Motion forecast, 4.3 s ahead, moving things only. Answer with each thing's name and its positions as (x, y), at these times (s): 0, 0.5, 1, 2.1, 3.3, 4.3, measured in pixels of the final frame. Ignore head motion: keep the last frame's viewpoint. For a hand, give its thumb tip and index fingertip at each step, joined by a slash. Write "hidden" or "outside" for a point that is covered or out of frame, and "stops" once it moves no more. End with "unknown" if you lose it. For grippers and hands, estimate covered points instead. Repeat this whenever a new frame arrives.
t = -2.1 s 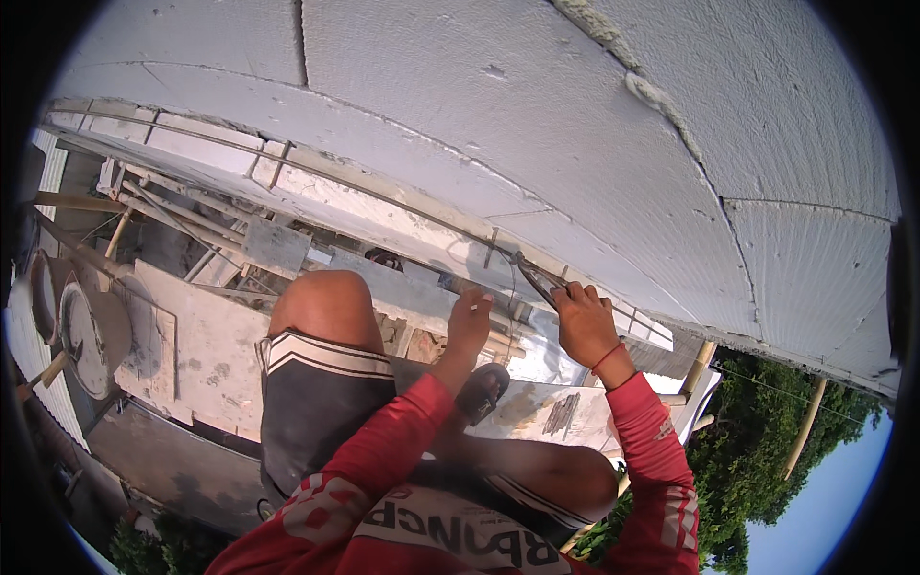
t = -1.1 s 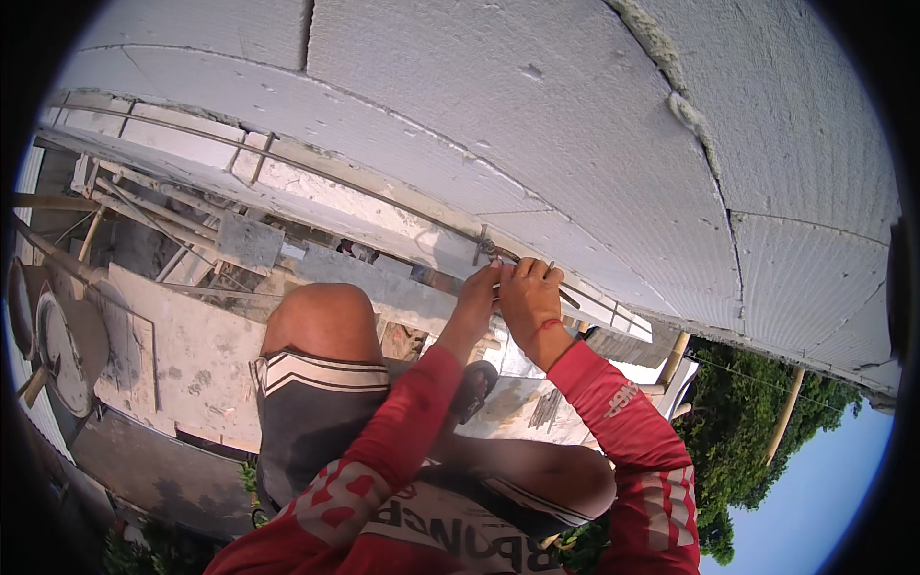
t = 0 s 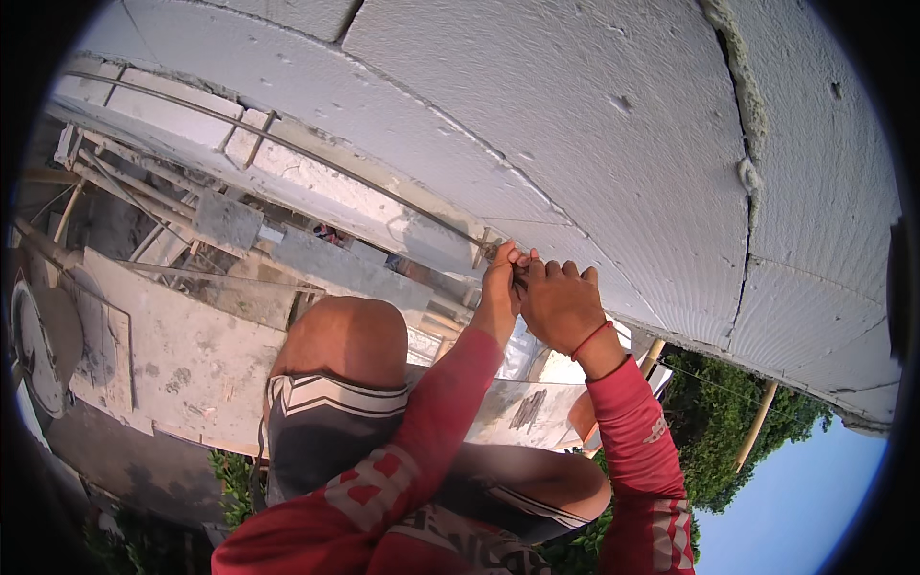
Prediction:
metal pincers: (519, 275) (526, 272) (528, 276) (537, 299) (533, 286) (528, 276)
right hand: (525, 299)/(541, 269) (549, 280)/(555, 275) (546, 291)/(550, 277) (614, 349)/(607, 344) (547, 302)/(559, 285) (535, 287)/(545, 279)

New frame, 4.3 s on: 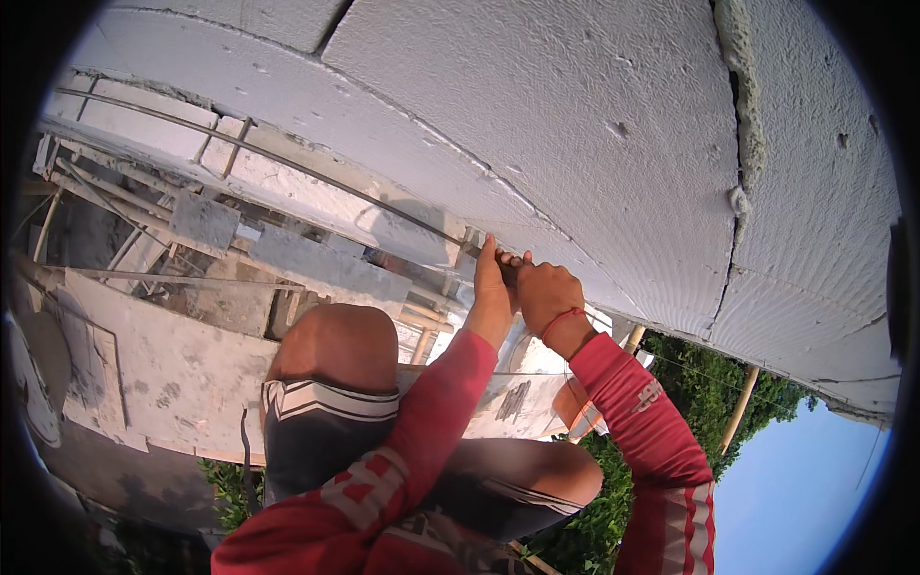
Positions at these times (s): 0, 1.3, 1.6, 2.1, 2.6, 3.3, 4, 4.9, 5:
metal pincers: (509, 273) (502, 288) (493, 342) (459, 299) (412, 299) (146, 372) (97, 371) stops
thin tie wire: hidden hidden hidden (509, 348) (516, 325) (415, 278) (298, 224) (317, 257) (309, 250)
left hand: (490, 236)/(497, 256) (482, 257)/(492, 264) (463, 283)/(480, 298) (436, 246)/(467, 259) (401, 232)/(414, 240) (91, 304)/(97, 308) (182, 264)/(203, 229) (95, 174)/(102, 163) (104, 168)/(111, 158)
right hand: (517, 284)/(526, 276) (515, 325)/(508, 320) (516, 388)/(517, 354) (532, 376)/(528, 363) (555, 354)/(546, 356) (522, 303)/(508, 302) (383, 261)/(376, 256) (489, 310)/(487, 306) (489, 319)/(487, 316)

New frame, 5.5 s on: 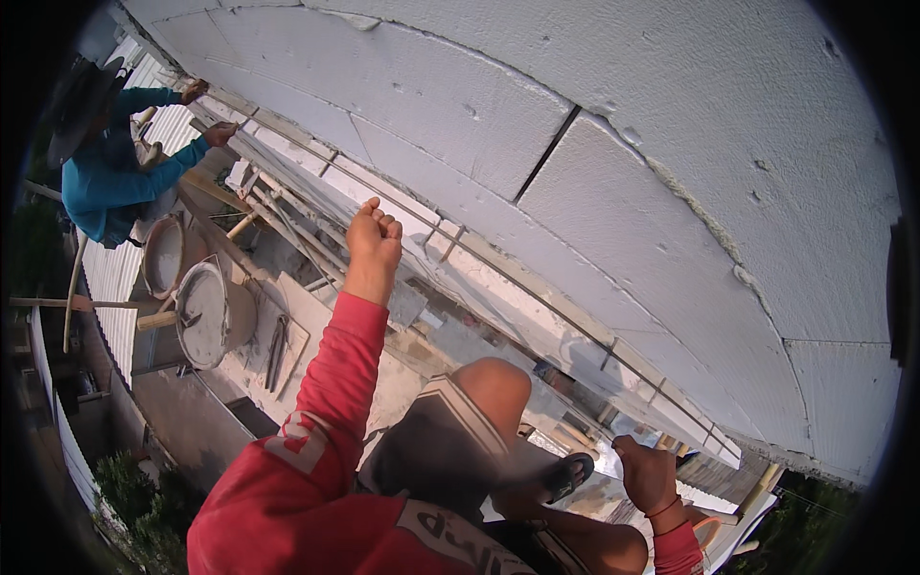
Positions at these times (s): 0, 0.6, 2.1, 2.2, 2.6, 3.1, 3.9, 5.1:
thin tie wire: (496, 342) (533, 342) (464, 274) (465, 276) (471, 265) (470, 270) (462, 266) (464, 265)
left hand: (369, 204)/(376, 199) (513, 297)/(530, 304) (445, 251)/(440, 270) (445, 251)/(441, 271) (446, 255)/(450, 279) (452, 261)/(460, 284) stops
right hand: (628, 449)/(625, 444) (539, 355)/(538, 334) (480, 295)/(478, 289) (484, 295)/(480, 287) (487, 287)/(480, 270) (478, 287)/(481, 268) (467, 281)/(469, 259) (484, 291)/(469, 256)

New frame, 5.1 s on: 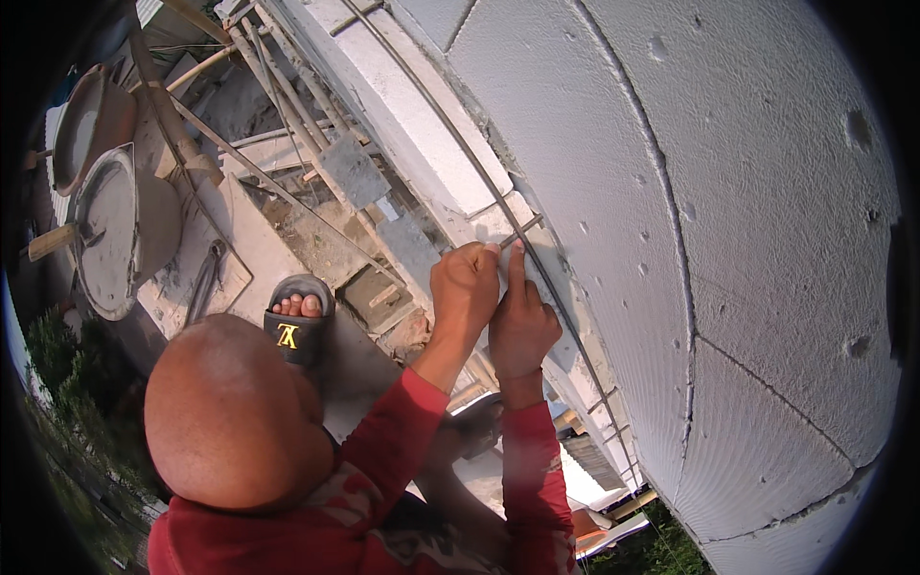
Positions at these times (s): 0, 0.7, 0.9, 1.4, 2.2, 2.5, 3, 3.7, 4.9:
left hand: (490, 246)/(481, 277) (491, 246)/(484, 275) (492, 245)/(488, 276) (490, 244)/(481, 272) (503, 214)/(509, 202) (509, 212)/(512, 205) (514, 202)/(503, 196) (506, 203)/(506, 195) (519, 217)/(521, 210)
right hand: (512, 289)/(518, 242) (514, 257)/(517, 251) (513, 249)/(519, 250) (516, 246)/(519, 260) (510, 258)/(516, 262) (506, 258)/(513, 257) (494, 254)/(505, 247) (493, 265)/(510, 250) (511, 275)/(511, 260)

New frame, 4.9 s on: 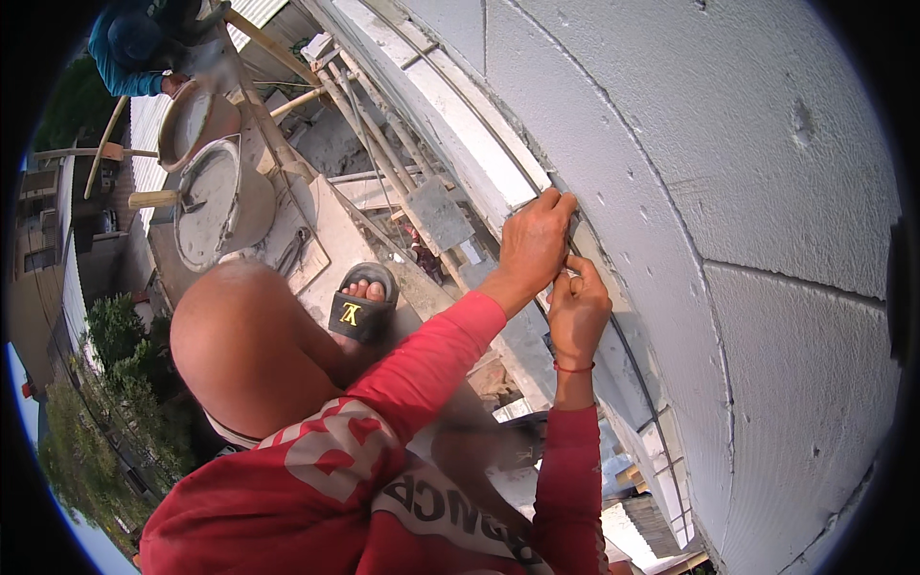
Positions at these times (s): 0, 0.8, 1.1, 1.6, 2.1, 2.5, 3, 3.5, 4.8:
thin tie wire: hidden (555, 241) (549, 238) (548, 235) (562, 238) (563, 242) (568, 241) (569, 247) (586, 238)
left hand: (564, 220)/(564, 212) (558, 215)/(561, 206) (556, 209)/(558, 203) (556, 208)/(556, 204) (563, 212)/(562, 208) (559, 209)/(561, 208) (556, 239)/(567, 225) (558, 240)/(568, 230) (560, 223)/(554, 219)
right hand: (561, 278)/(562, 264) (550, 261)/(556, 249) (534, 262)/(544, 240) (540, 262)/(542, 245) (570, 259)/(560, 247) (570, 264)/(562, 251) (585, 250)/(567, 236) (580, 262)/(572, 244) (540, 262)/(538, 243)

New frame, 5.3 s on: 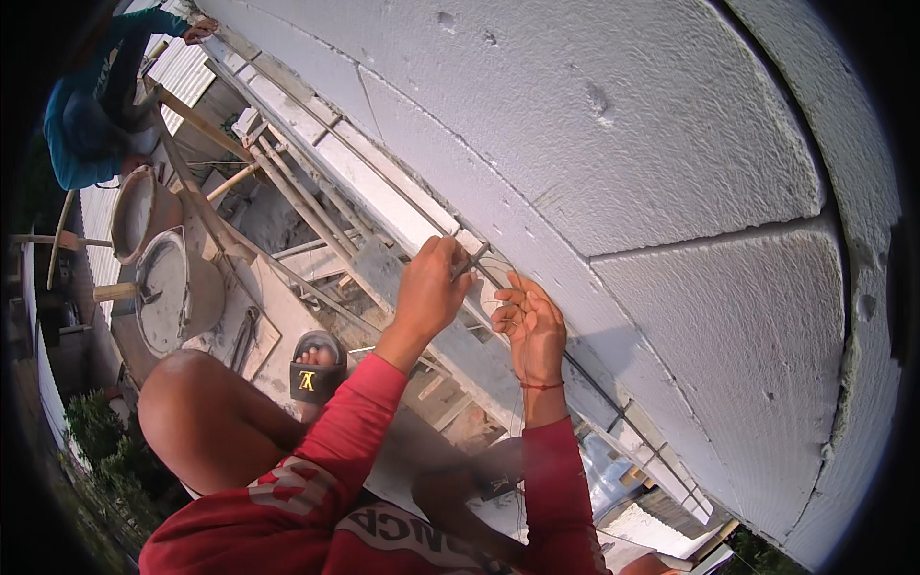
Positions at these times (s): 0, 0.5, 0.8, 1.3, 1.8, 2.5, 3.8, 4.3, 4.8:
metal pincers: (244, 338) (244, 338) (244, 338) (244, 338) (244, 338) (244, 338) (225, 337) (462, 314) (548, 327)
thin tie wire: (503, 270) (475, 266) (470, 261) (477, 262) (482, 279) hidden (477, 307) (487, 301) (495, 297)
left hand: (471, 271)/(463, 260) (468, 272)/(462, 268) (472, 269)/(465, 270) (482, 265)/(473, 267) (476, 267)/(476, 267) (476, 268)/(476, 270) (251, 319)/(239, 313) (442, 268)/(485, 264) (487, 296)/(504, 311)
right hand: (526, 293)/(509, 274) (484, 279)/(486, 262) (482, 266)/(490, 265) (498, 283)/(493, 261) (494, 305)/(494, 280) (467, 302)/(456, 298) (503, 357)/(505, 324) (474, 370)/(471, 352) (573, 369)/(575, 341)

